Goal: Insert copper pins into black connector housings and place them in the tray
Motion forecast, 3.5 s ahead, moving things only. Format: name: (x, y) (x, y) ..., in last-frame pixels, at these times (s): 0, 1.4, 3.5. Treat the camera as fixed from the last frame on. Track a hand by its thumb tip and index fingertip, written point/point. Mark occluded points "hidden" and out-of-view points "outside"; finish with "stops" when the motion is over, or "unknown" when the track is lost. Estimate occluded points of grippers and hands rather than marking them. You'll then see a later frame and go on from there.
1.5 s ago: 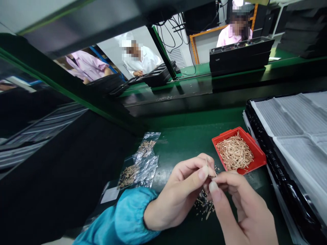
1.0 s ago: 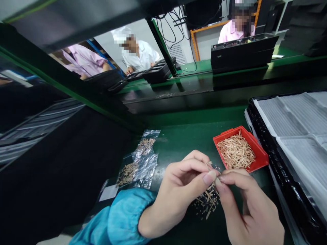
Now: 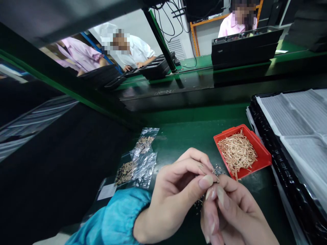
small thin connector with copper-colored strip: (211, 176) (215, 184) hidden
left hand: (212, 174)/(214, 181) (213, 183)/(220, 190) unknown
right hand: (216, 188)/(208, 204) (221, 189)/(215, 211) (224, 189)/(209, 164)

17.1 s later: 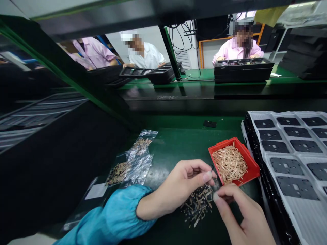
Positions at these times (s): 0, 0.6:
small thin connector with copper-colored strip: (214, 178) (208, 169)
left hand: (216, 173)/(213, 177) (212, 168)/(208, 171)
right hand: (218, 197)/(215, 202) (214, 190)/(206, 187)

